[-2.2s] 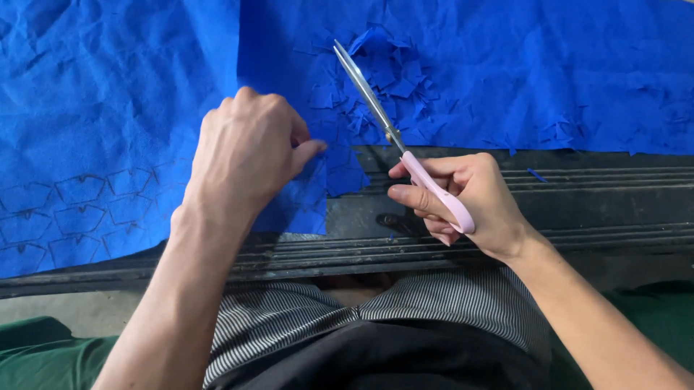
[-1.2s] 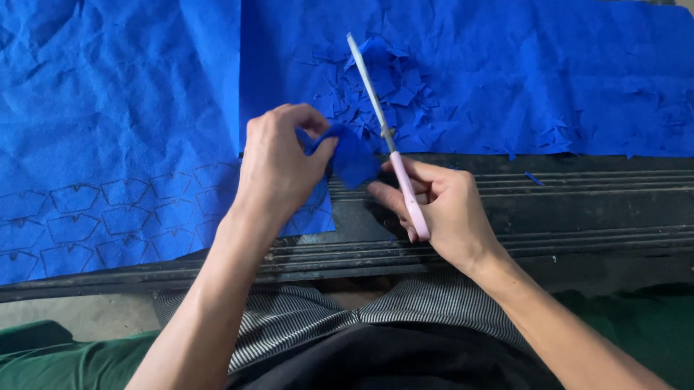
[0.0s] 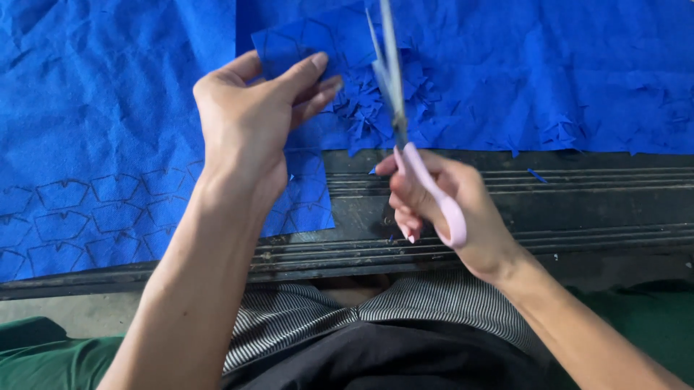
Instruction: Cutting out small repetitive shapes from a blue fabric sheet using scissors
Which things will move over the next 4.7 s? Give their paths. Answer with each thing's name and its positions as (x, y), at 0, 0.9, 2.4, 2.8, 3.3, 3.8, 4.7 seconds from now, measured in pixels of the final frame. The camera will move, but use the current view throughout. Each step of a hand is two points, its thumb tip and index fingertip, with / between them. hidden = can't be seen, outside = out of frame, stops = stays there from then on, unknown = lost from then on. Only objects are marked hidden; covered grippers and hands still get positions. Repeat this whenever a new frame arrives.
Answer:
pink-handled scissors: (402, 141) (382, 154) (386, 154) (385, 157) (387, 157) (388, 159) (373, 183)
marked blue fabric strip: (309, 46) (319, 72) (324, 72) (319, 78) (327, 87) (329, 91) (314, 125)
left hand: (326, 56)/(308, 62) (348, 82)/(339, 92) (353, 80)/(339, 95) (346, 75)/(341, 83) (350, 83)/(340, 99) (352, 87)/(342, 102) (337, 124)/(326, 131)
right hand: (395, 180)/(380, 177) (391, 183)/(354, 181) (386, 189)/(365, 190) (386, 192)/(363, 194) (394, 192)/(365, 194) (390, 195)/(372, 201) (373, 207)/(371, 232)

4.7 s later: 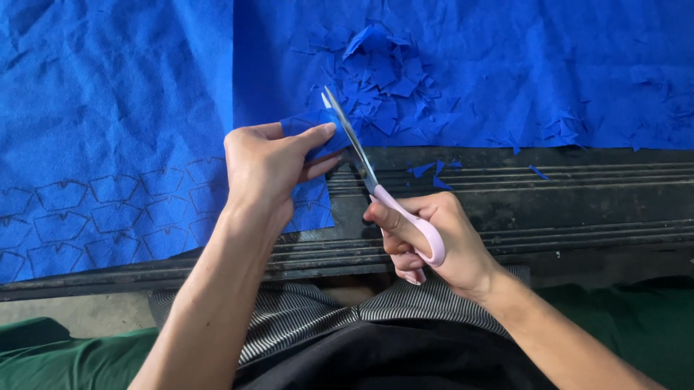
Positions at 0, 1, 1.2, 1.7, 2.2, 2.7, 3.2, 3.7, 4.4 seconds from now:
pink-handled scissors: (373, 184) (389, 167) (391, 164) (391, 154) (394, 149) (404, 144) (404, 142) (393, 148) (394, 150)
marked blue fabric strip: (311, 128) hidden hidden (331, 162) stops
small blue fabric cutout: hidden (342, 138) (342, 138) (342, 138) (342, 138) (356, 148) (339, 77) (353, 78) (355, 79)
left hand: (336, 125)/(325, 132) (307, 112)/(291, 119) (310, 121)/(292, 122) (323, 140)/(288, 95) (332, 129)/(318, 114) (360, 150)/(347, 146) (345, 82)/(343, 82) (365, 80)/(360, 88) (365, 81)/(361, 88)
right hand: (372, 209)/(371, 234) (389, 194)/(373, 206) (387, 193)/(377, 199) (386, 181)/(375, 188) (380, 176)/(391, 195) (386, 168)/(398, 193) (394, 175)/(380, 175) (392, 179)/(364, 175) (401, 180)/(365, 180)

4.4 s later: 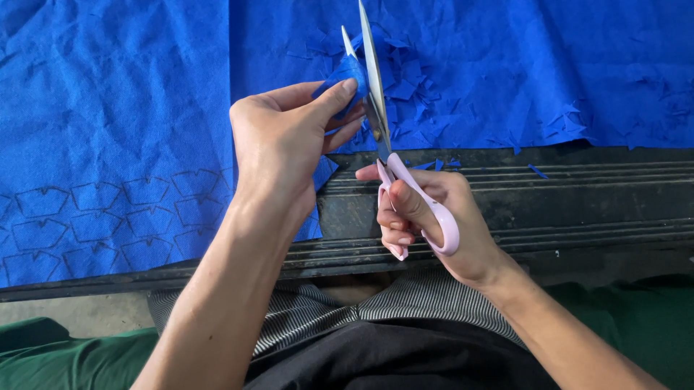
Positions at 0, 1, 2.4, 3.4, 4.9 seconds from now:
small blue fabric cutout: (344, 83) (346, 85) (347, 87) (325, 75) (341, 43)
left hand: (356, 81)/(352, 88) (358, 84)/(355, 91) (360, 89)/(354, 96) (334, 91)/(331, 100) (354, 77)/(339, 82)
right hand: (393, 184)/(358, 182) (394, 186)/(360, 183) (391, 191)/(372, 194) (388, 197)/(357, 190) (393, 192)/(354, 188)

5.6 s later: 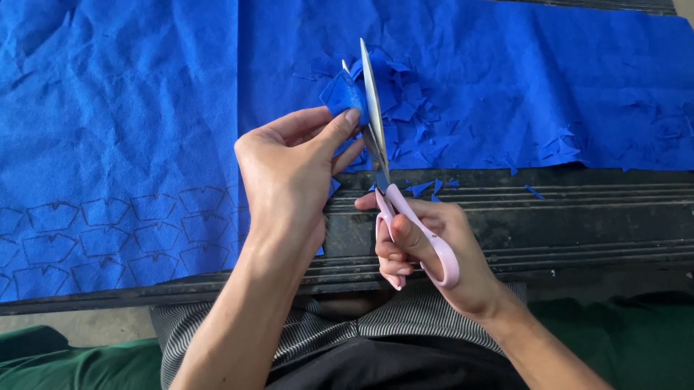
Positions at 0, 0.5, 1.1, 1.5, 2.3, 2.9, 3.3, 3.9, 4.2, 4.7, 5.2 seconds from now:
small blue fabric cutout: (344, 99) (342, 99) (344, 101) (344, 100) (332, 98) (340, 105) (349, 108) (351, 110) (350, 110) (348, 113) (345, 114)
left hand: (357, 112)/(340, 114) (354, 113)/(335, 115) (358, 114)/(341, 117) (360, 114)/(340, 117) (337, 105)/(332, 112) (343, 105)/(348, 118) (355, 108)/(358, 123) (360, 110)/(361, 124) (358, 110)/(362, 127) (352, 109)/(356, 128) (352, 112)/(355, 126)
right hand: (393, 218)/(356, 209) (388, 218)/(352, 209) (390, 224)/(362, 220) (388, 223)/(368, 223) (399, 211)/(367, 211) (386, 221)/(355, 209) (393, 218)/(356, 208) (388, 216)/(361, 210) (385, 218)/(364, 217) (381, 223)/(363, 221) (381, 226)/(365, 227)

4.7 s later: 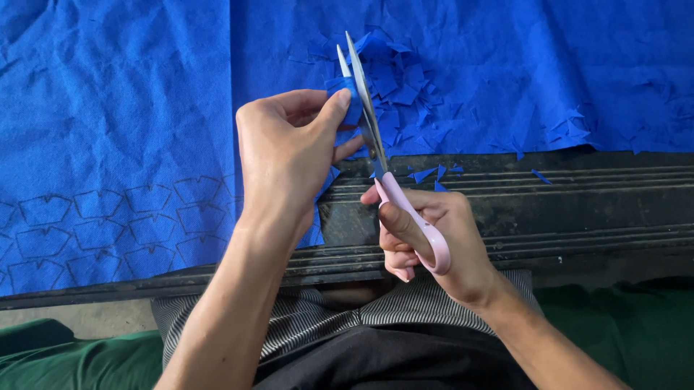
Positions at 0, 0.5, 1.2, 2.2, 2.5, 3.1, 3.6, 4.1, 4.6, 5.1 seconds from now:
small blue fabric cutout: (345, 94) (342, 96) (343, 96) (345, 84) (348, 82) (349, 86) (349, 84) (338, 68) (353, 86) (360, 89)
left hand: (350, 90)/(354, 110) (350, 93)/(354, 108) (350, 95)/(354, 118) (346, 94)/(336, 95) (350, 95)/(337, 94) (355, 100)/(341, 98) (356, 100)/(340, 96) (332, 71)/(324, 72) (349, 88)/(342, 87) (355, 93)/(348, 90)
right hand: (381, 210)/(363, 209) (381, 213)/(365, 214) (378, 208)/(368, 208) (386, 211)/(355, 202) (386, 208)/(354, 198) (381, 205)/(355, 200) (383, 205)/(362, 207) (389, 213)/(356, 208) (392, 206)/(357, 203) (394, 203)/(360, 200)

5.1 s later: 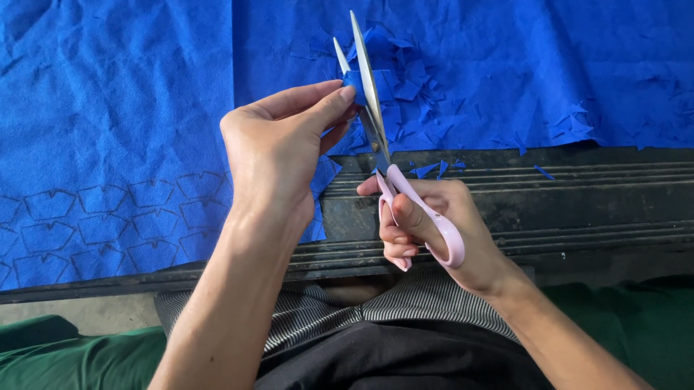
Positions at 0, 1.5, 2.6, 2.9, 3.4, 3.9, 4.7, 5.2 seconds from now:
pink-handled scissors: (386, 164) (391, 165) (435, 66) (421, 59) (410, 67) (418, 76) (392, 156) (396, 159)
small blue fabric cutout: (359, 86) (363, 85) (378, 92) (368, 97) (357, 118) (358, 109) (351, 74) (355, 79)
left hand: (354, 90)/(347, 87) (362, 89)/(355, 86) (360, 90)/(360, 97) (375, 108)/(351, 97) (362, 87)/(357, 104) (369, 110)/(352, 101) (364, 77)/(351, 81) (370, 82)/(349, 84)
right hand: (392, 198)/(360, 197) (402, 199)/(370, 202) (394, 102)/(399, 89) (380, 103)/(394, 74) (371, 110)/(385, 85) (381, 120)/(396, 90) (395, 194)/(362, 175) (406, 196)/(364, 180)

